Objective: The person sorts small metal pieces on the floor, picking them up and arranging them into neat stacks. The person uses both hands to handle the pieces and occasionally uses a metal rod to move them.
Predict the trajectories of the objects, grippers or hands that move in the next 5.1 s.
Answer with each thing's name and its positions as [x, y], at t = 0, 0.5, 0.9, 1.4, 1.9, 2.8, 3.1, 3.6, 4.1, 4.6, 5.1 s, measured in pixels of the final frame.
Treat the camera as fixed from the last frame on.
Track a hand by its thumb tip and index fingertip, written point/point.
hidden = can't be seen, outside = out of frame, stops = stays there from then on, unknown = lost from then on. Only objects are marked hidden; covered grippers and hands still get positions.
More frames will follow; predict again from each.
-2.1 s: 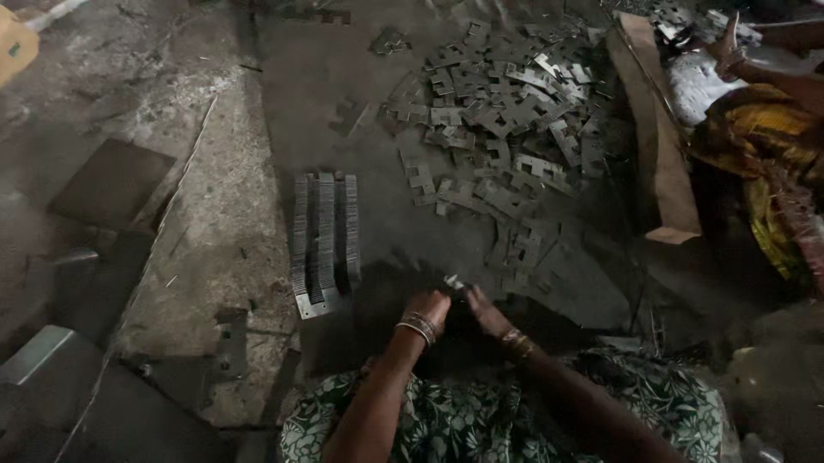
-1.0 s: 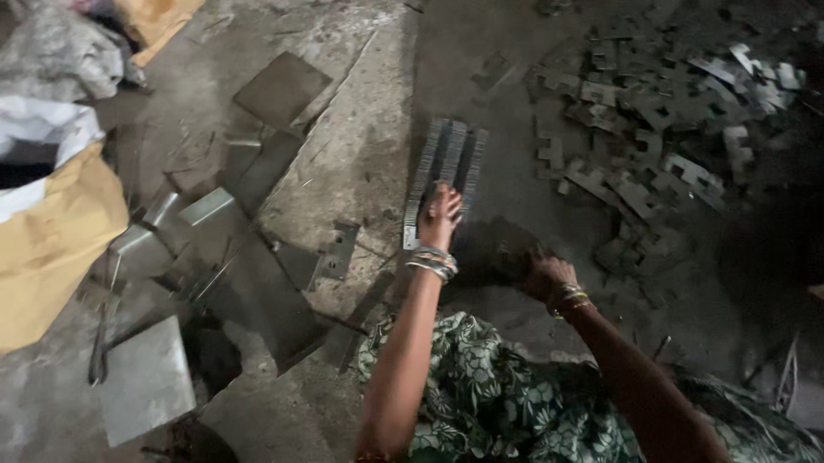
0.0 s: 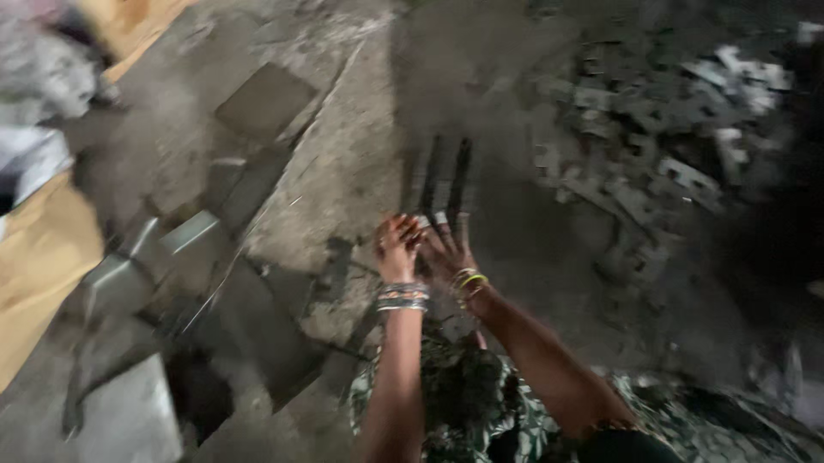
small squared stack of dark E-shaped plates: [435, 234] [435, 259] stops
long thin metal tongs: [789, 333] [789, 333] [784, 334] [801, 254] [743, 223] [707, 294] [701, 296] [757, 297] [745, 269] [701, 294] [722, 254]
left hand: [386, 218]/[401, 217] [487, 215]/[496, 222] [526, 249]/[523, 253] [520, 256]/[517, 260] [532, 269]/[523, 269] [553, 256]/[540, 252] [555, 259]/[541, 254] [550, 262]/[538, 255] [548, 267]/[535, 257] [553, 271]/[541, 258] [554, 275]/[542, 261]
right hand: [416, 268]/[410, 223] [638, 301]/[650, 295] [762, 339]/[798, 341] [768, 263]/[805, 268] [708, 215]/[724, 212] [672, 315]/[697, 298] [659, 320]/[681, 301] [721, 298]/[737, 291] [727, 280]/[728, 272] [674, 310]/[689, 299] [703, 276]/[718, 253]

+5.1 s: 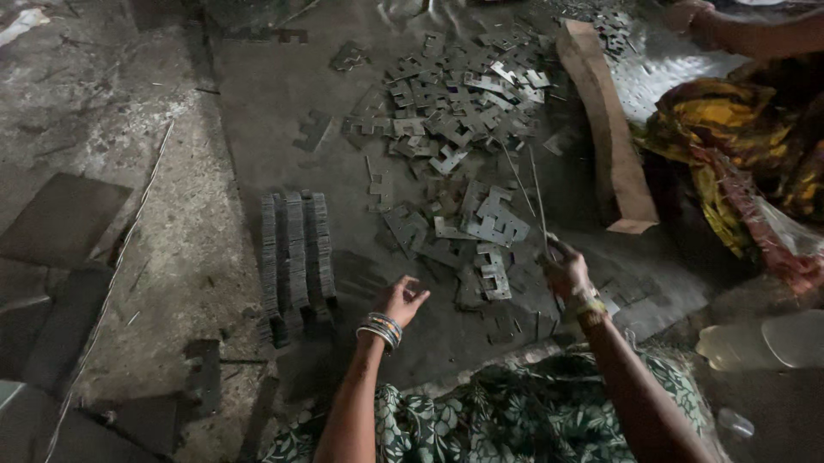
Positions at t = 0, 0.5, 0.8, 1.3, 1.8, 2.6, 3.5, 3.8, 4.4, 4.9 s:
long thin metal tongs: [541, 229] [521, 258] [549, 235] [578, 197] [596, 257] [599, 236] stops
loose bunch of shiny E-shaped plates: hidden hidden hidden hidden hidden hidden hidden hidden [422, 304] [415, 288]
single grey E-shaped plate: [602, 305] [602, 305] [602, 305] [602, 305] [602, 305] [560, 317] hidden hidden hidden hidden
left hand: [430, 291]/[418, 281] [433, 292]/[422, 281] [427, 300]/[416, 288] [427, 304]/[412, 287] [430, 310]/[419, 294] [425, 319]/[415, 301] [426, 322]/[417, 304] [428, 318]/[418, 301] [411, 275]/[429, 283] [403, 268]/[419, 271]
right hand: [533, 251]/[539, 229] [519, 287]/[525, 276] [550, 258]/[552, 246] [553, 209]/[558, 199] [600, 281]/[600, 261] [594, 336]/[576, 298] [559, 303]/[548, 272] [563, 313]/[549, 283] [481, 278]/[495, 258] [464, 272]/[464, 246]

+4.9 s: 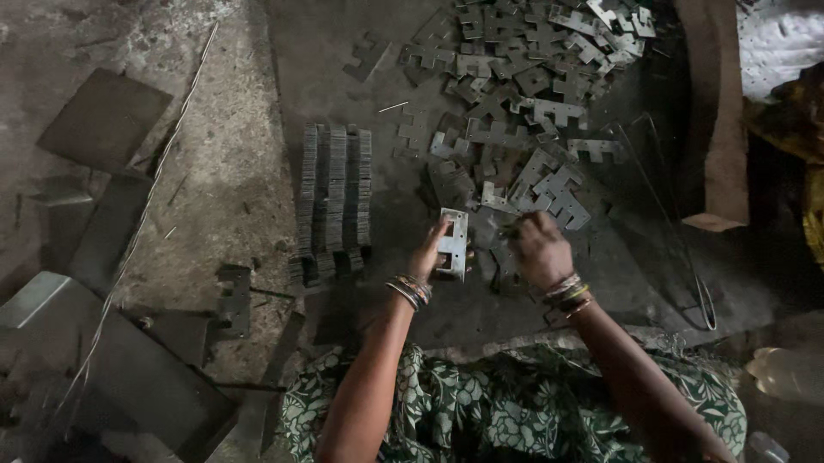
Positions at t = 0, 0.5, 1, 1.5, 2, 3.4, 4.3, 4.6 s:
loose bunch of shiny E-shaped plates: [452, 244] [433, 234] [437, 236] [426, 237] [415, 232] [425, 237] [432, 244] [431, 242]
left hand: [444, 221]/[459, 227] [427, 217]/[438, 213] [402, 210]/[436, 206] [425, 204]/[411, 201] [409, 204]/[401, 199] [413, 197]/[432, 212] [419, 201]/[440, 216] [423, 196]/[436, 208]
right hand: [510, 237]/[514, 209] [463, 226]/[471, 203] [465, 236]/[469, 210] [475, 225]/[482, 216] [426, 192]/[449, 174] [459, 223]/[482, 190] [446, 227]/[467, 208] [455, 225]/[474, 199]

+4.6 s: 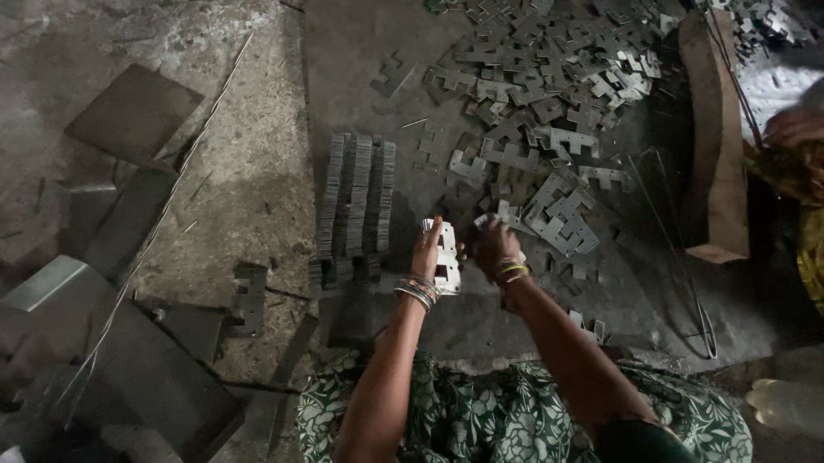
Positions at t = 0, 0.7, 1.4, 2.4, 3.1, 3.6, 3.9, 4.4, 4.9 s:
loose bunch of shiny E-shaped plates: [443, 256] [460, 265] [464, 271] [466, 270] [458, 264] [457, 261] [454, 259] [450, 252] [455, 259]
left hand: [439, 211]/[449, 224] [442, 219]/[466, 236] [455, 229]/[478, 239] [449, 232]/[469, 238] [441, 230]/[467, 244] [448, 230]/[463, 242] [454, 231]/[461, 239] [460, 234]/[458, 226] [425, 223]/[447, 229]
right hand: [469, 241]/[488, 217] [556, 329]/[557, 297] [541, 280]/[548, 261] [538, 278]/[538, 281] [567, 257]/[567, 248] [525, 275]/[534, 276] [525, 245]/[536, 231] [506, 249]/[504, 236] [509, 250]/[514, 241]

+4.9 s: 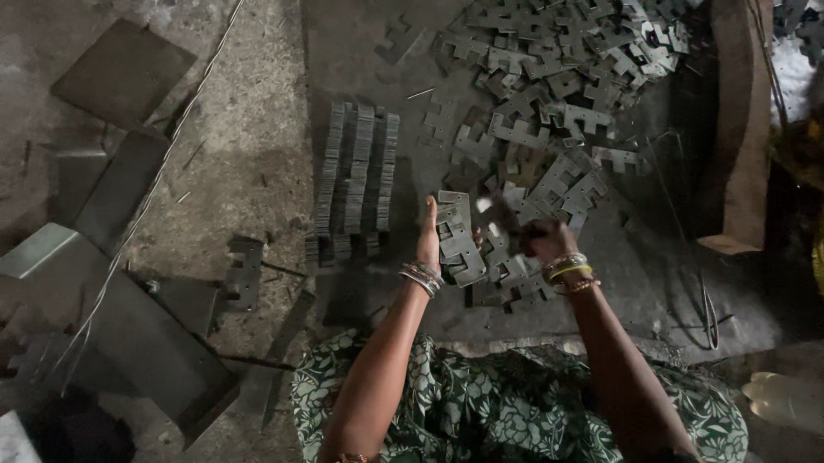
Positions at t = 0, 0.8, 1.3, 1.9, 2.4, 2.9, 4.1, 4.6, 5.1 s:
left hand: [428, 200]/[451, 206] [441, 198]/[471, 201] [442, 202]/[469, 210] [436, 204]/[463, 205] [445, 207]/[459, 196] [450, 210]/[453, 178] [426, 199]/[428, 187] [424, 200]/[466, 212] [426, 198]/[464, 211]
right hand: [514, 231]/[520, 222] [508, 230]/[522, 231] [513, 264]/[525, 262] [479, 280]/[499, 255] [518, 252]/[524, 239] [485, 244]/[482, 231] [518, 271]/[511, 249] [522, 243]/[508, 232] [503, 268]/[492, 253]

